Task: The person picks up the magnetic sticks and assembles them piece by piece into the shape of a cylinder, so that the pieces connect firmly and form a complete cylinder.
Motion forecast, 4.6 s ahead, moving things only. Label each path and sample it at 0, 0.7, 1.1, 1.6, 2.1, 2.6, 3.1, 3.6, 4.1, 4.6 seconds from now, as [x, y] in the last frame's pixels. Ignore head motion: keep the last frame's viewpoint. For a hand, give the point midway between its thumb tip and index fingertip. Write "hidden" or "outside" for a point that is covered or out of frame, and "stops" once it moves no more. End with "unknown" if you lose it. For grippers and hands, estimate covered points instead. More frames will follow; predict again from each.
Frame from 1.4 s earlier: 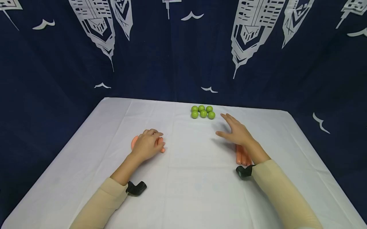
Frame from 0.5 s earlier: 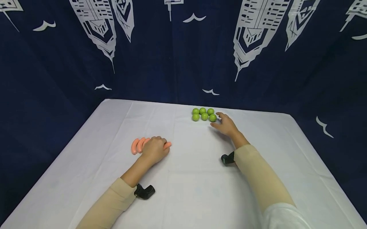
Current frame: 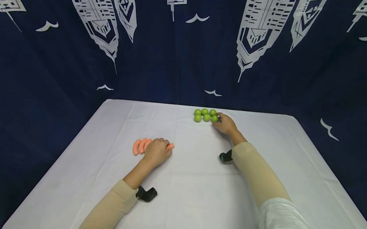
curved pink magnetic stick: [168, 148] [171, 149] [177, 146] [182, 144] [185, 142] [187, 142] [191, 142] [192, 142] [196, 142] [198, 141]
green magnetic ball: [215, 119] [215, 121] [215, 122] [215, 124] [212, 130] [207, 135] [205, 139] [204, 140] [206, 144] [207, 146]
left hand: [171, 150] [174, 150] [180, 148] [186, 145] [190, 144] [193, 143] [197, 142] [198, 143] [202, 141] [204, 141]
right hand: [219, 118] [220, 121] [220, 122] [219, 124] [216, 131] [211, 136] [208, 140] [208, 141] [210, 144] [209, 146]

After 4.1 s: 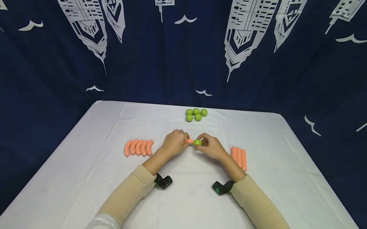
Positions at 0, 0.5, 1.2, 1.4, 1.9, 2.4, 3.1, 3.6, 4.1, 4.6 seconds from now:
curved pink magnetic stick: [149, 148] [149, 148] [149, 148] [149, 148] [149, 148] [149, 148] [153, 149] [159, 151] [166, 153] [177, 156]
left hand: [193, 140] [195, 139] [194, 139] [193, 139] [176, 140] [158, 141] [157, 147] [164, 151] [171, 156] [181, 159]

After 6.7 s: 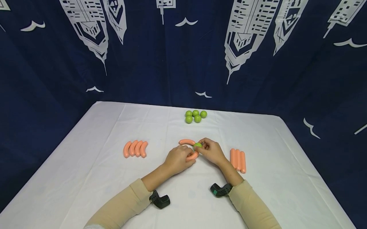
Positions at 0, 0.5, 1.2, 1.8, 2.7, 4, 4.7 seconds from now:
curved pink magnetic stick: [186, 141] [188, 142] [186, 145] [187, 151] [188, 163] [194, 161] [192, 160]
curved pink magnetic stick: [193, 157] [192, 158] [198, 159] [205, 157] [199, 149] [195, 144] [193, 143]
green magnetic ball: [197, 146] [198, 146] [198, 145] [196, 145] [190, 149] [185, 149] [183, 147]
left hand: [198, 158] [189, 145] [188, 145] [189, 149] [195, 147] [192, 148] [189, 147]
right hand: [201, 146] [201, 146] [202, 145] [203, 145] [199, 148] [205, 144] [207, 134]

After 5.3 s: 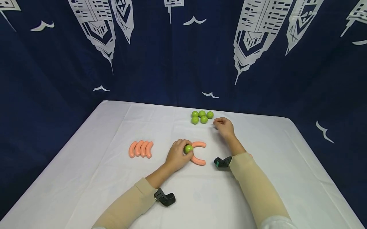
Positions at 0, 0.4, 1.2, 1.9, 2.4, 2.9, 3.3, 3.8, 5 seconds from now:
green magnetic ball: [210, 115] [210, 115] [210, 115] [210, 115] [211, 117] [214, 119] [213, 124] [211, 130] [211, 143]
right hand: [218, 121] [219, 118] [217, 114] [215, 114] [216, 117] [218, 119] [217, 124] [216, 130] [215, 143]

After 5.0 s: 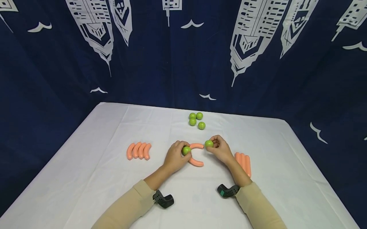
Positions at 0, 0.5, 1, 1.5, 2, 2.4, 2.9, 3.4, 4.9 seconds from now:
right hand: [212, 144] [212, 149] [211, 149] [211, 147] [210, 146] [210, 146] [211, 141] [211, 133] [210, 127]

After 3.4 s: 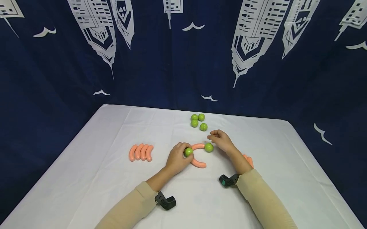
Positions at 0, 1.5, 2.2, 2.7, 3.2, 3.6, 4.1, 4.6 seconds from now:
green magnetic ball: [204, 127] [208, 128] [212, 131] [215, 140] [214, 151] [212, 158] [211, 161] [210, 163]
right hand: [213, 134] [212, 128] [217, 132] [219, 140] [218, 153] [215, 160] [214, 163] [213, 165]

